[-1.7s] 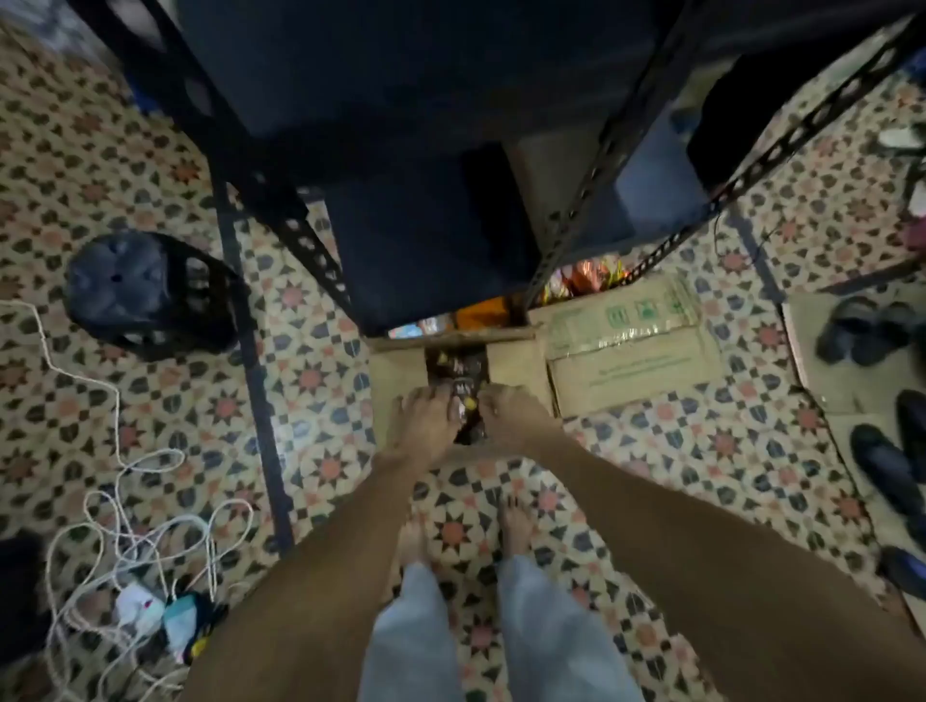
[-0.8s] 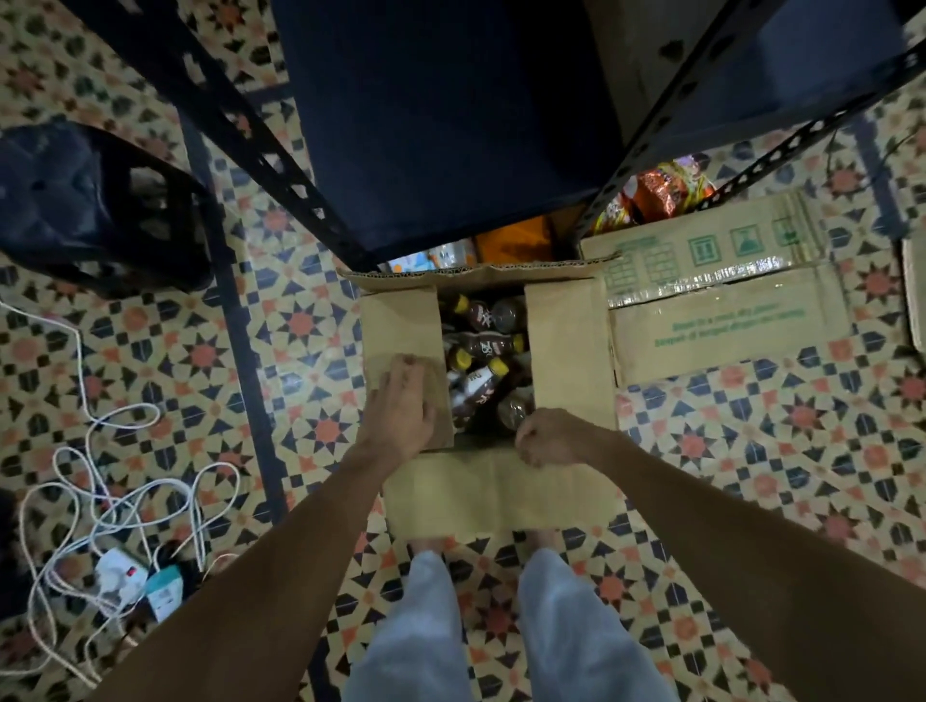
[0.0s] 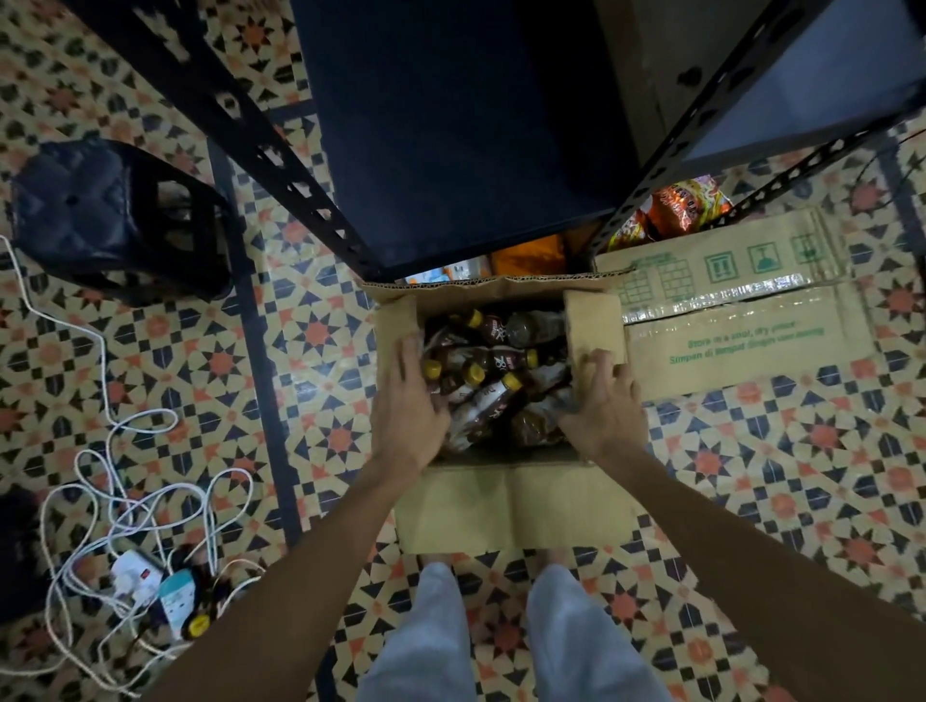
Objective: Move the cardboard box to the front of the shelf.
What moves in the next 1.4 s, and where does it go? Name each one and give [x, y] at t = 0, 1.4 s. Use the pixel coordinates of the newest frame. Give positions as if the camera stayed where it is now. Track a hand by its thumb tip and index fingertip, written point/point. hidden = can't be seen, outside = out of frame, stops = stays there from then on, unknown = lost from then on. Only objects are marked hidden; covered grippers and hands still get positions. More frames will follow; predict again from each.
left hand: [440, 397]/[409, 330] [392, 445]/[383, 428]
right hand: [553, 409]/[592, 362] [603, 424]/[626, 404]

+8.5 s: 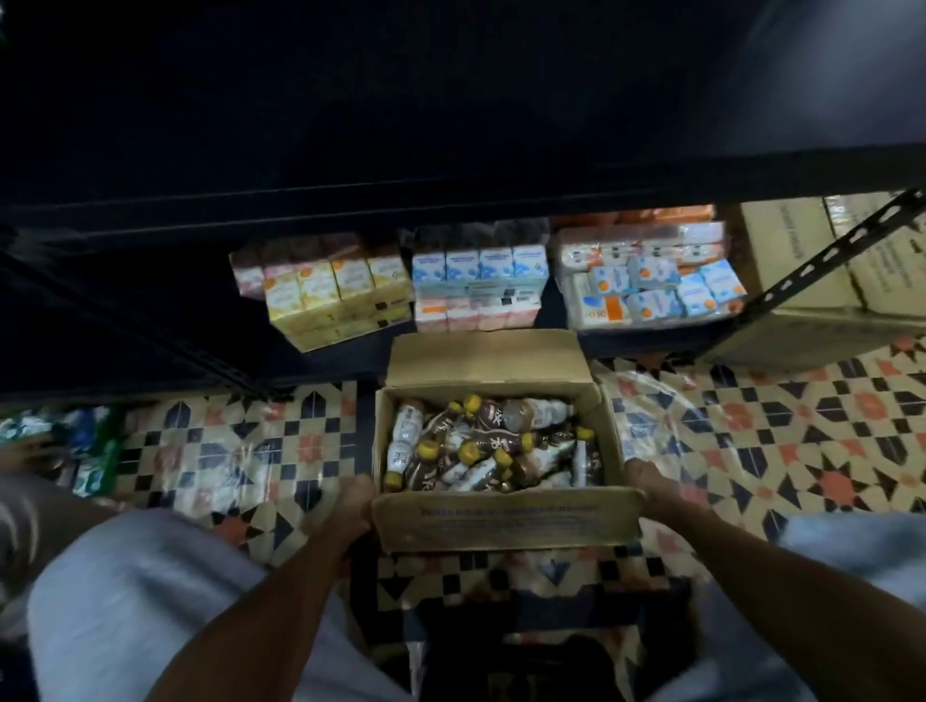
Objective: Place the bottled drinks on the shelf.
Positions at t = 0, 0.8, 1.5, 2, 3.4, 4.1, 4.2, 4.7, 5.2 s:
open cardboard box of bottles: [499, 452] [505, 505] [503, 473] [488, 461] [496, 473] [498, 501] [498, 499] [499, 465] [496, 451]
left hand: [384, 501]/[386, 507] [394, 445]/[385, 471] [411, 415]/[408, 424] [445, 512]/[436, 436] [391, 401]/[403, 359] [394, 420]/[396, 394] [392, 421]/[397, 395] [387, 395]/[393, 374] [388, 383]/[395, 366]
right hand: [596, 487]/[611, 507] [626, 414]/[625, 424] [577, 415]/[582, 417] [535, 511]/[527, 478] [580, 398]/[569, 354] [578, 409]/[574, 392] [580, 410]/[575, 392] [579, 381]/[572, 360] [576, 368]/[573, 351]

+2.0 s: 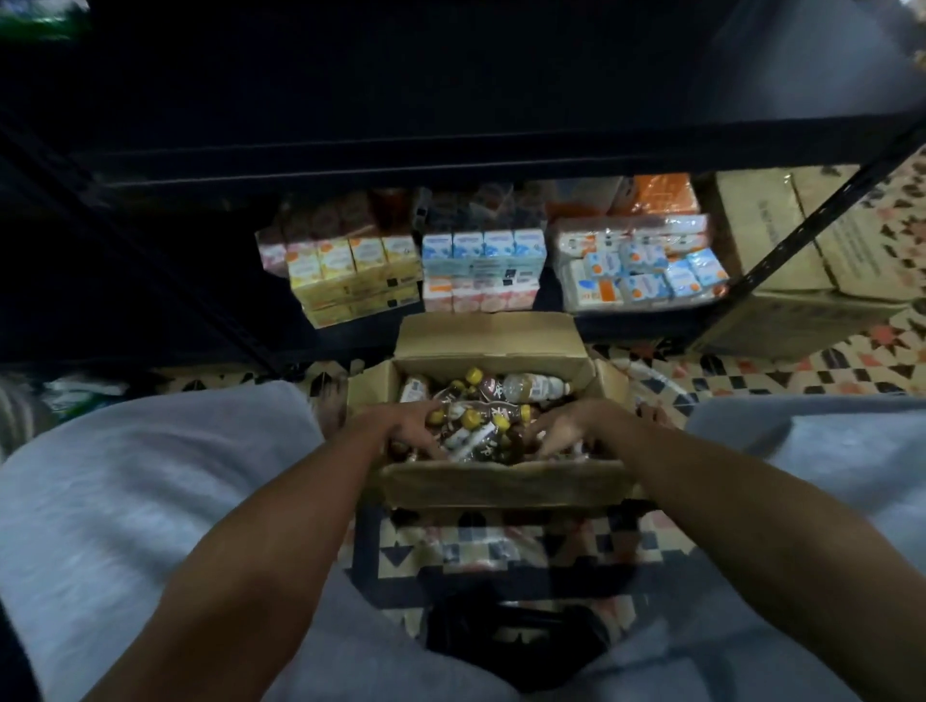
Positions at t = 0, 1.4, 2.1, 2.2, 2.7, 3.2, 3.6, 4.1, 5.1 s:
open cardboard box of bottles: [489, 427] [496, 444] [498, 469] [498, 468] [499, 438] [496, 425] stops
left hand: [449, 465]/[441, 403] [399, 371]/[411, 334] [402, 388]/[405, 366] [400, 390]/[405, 368] [395, 369]/[401, 350] [397, 357]/[404, 342] [411, 353]/[407, 343] [435, 428]/[440, 395] [442, 444]/[438, 420]
right hand: [533, 464]/[526, 441] [576, 373]/[566, 334] [574, 382]/[571, 368] [576, 383]/[571, 368] [575, 360]/[568, 341] [572, 347]/[569, 333] [557, 356]/[569, 335] [462, 401]/[516, 400] [456, 423]/[471, 398]

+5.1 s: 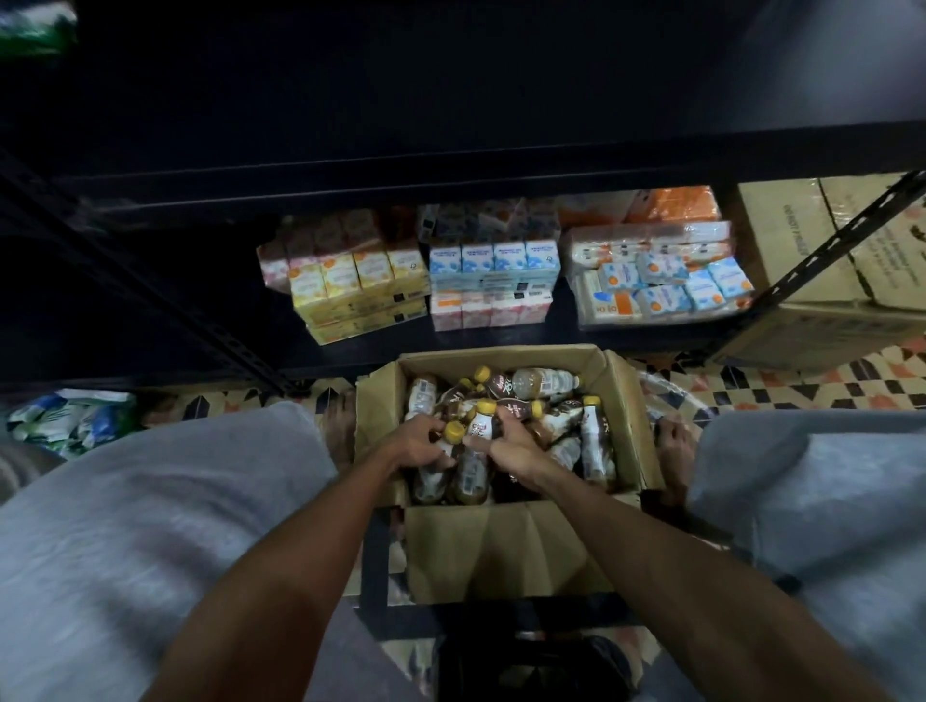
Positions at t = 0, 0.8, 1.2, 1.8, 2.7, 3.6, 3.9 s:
brown drink bottle with yellow cap: [438, 463] [460, 396] [455, 279] outside outside outside outside
brown drink bottle with yellow cap: [476, 452] [512, 399] [535, 300] outside outside stops
left hand: [451, 468]/[447, 441] [482, 386]/[473, 362] [495, 243]/[460, 228] outside outside outside outside
right hand: [466, 446]/[482, 419] [496, 383]/[500, 339] [489, 265]/[504, 204] outside outside outside outside

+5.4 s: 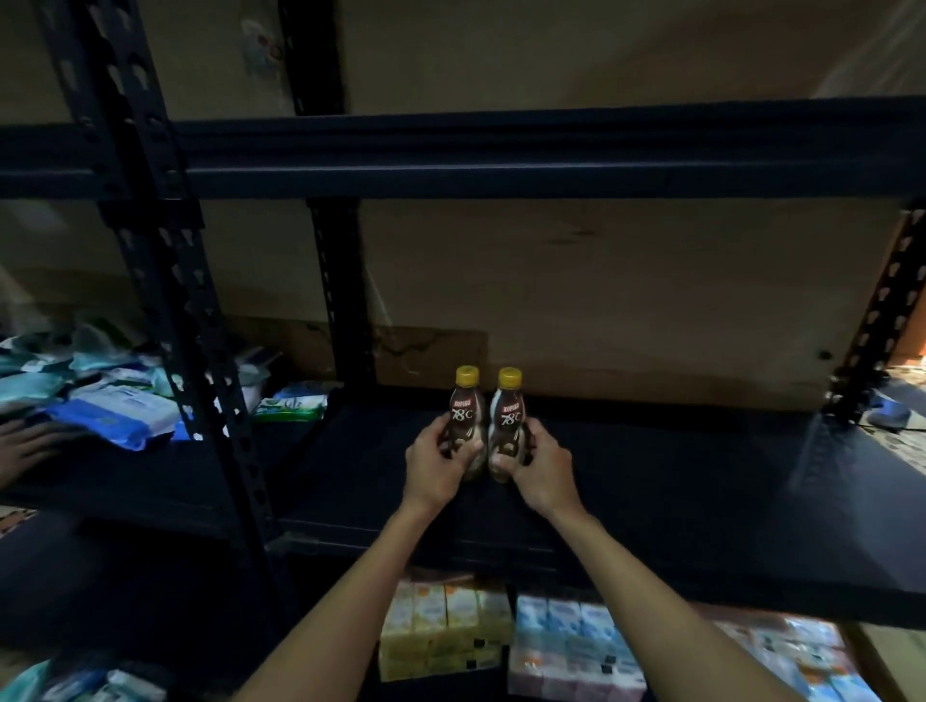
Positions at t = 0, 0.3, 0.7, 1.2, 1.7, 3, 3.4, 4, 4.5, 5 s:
brown drink bottle with yellow cap: [464, 423] [410, 394] [391, 360] stops
brown drink bottle with yellow cap: [506, 424] [445, 395] [425, 360] stops
left hand: [479, 445]/[467, 419] [420, 410]/[406, 399] [395, 383]/[382, 369] [402, 384]/[389, 370] [400, 390]/[377, 381] outside outside outside outside outside
right hand: [495, 464]/[503, 426] [437, 430]/[444, 404] [430, 395]/[432, 376] [421, 384]/[423, 376] [432, 392]/[443, 390] outside outside outside outside outside

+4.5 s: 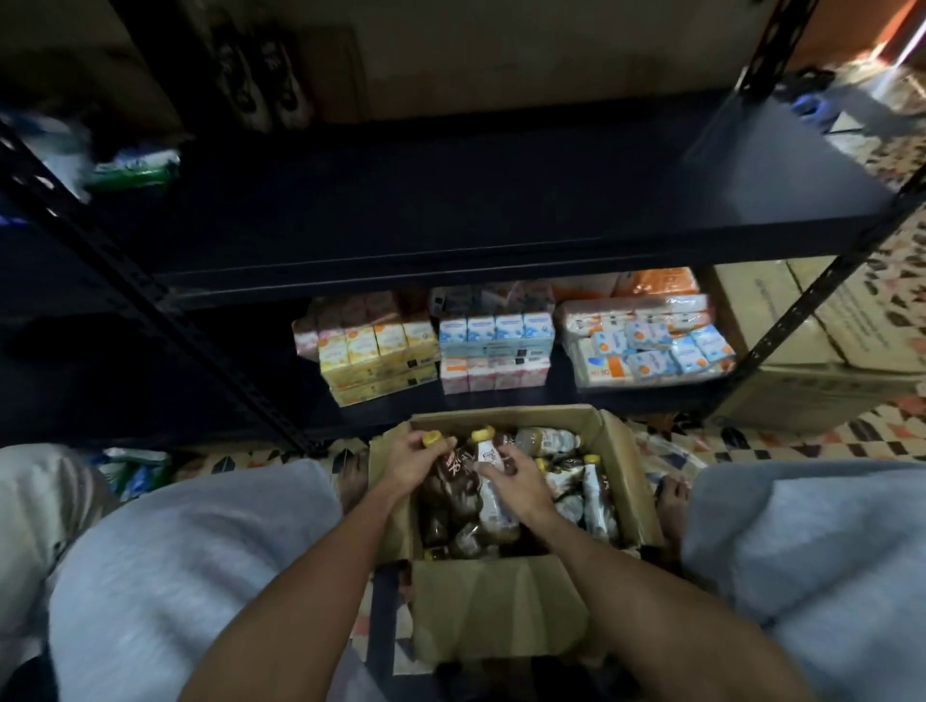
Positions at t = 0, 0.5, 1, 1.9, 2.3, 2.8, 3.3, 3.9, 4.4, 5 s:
brown drink bottle with yellow cap: [451, 481] [471, 489] [474, 392] [446, 164] [445, 151] stops
brown drink bottle with yellow cap: [493, 486] [510, 488] [520, 392] [499, 151] stops
left hand: [455, 444]/[445, 448] [501, 426]/[471, 429] [496, 341]/[491, 349] [465, 77]/[433, 62] [464, 80]/[433, 33] [453, 77]/[442, 33] [439, 105]/[448, 51] [455, 102]/[444, 60] [454, 101]/[444, 58] [463, 126]/[419, 83]
right hand: [474, 464]/[490, 456] [480, 468]/[510, 454] [491, 377]/[522, 354] [467, 133]/[509, 102] [473, 120]/[516, 63] [487, 84]/[478, 54] [489, 83]/[477, 49] [484, 65]/[478, 40] [477, 74]/[471, 52] [482, 154]/[509, 78]

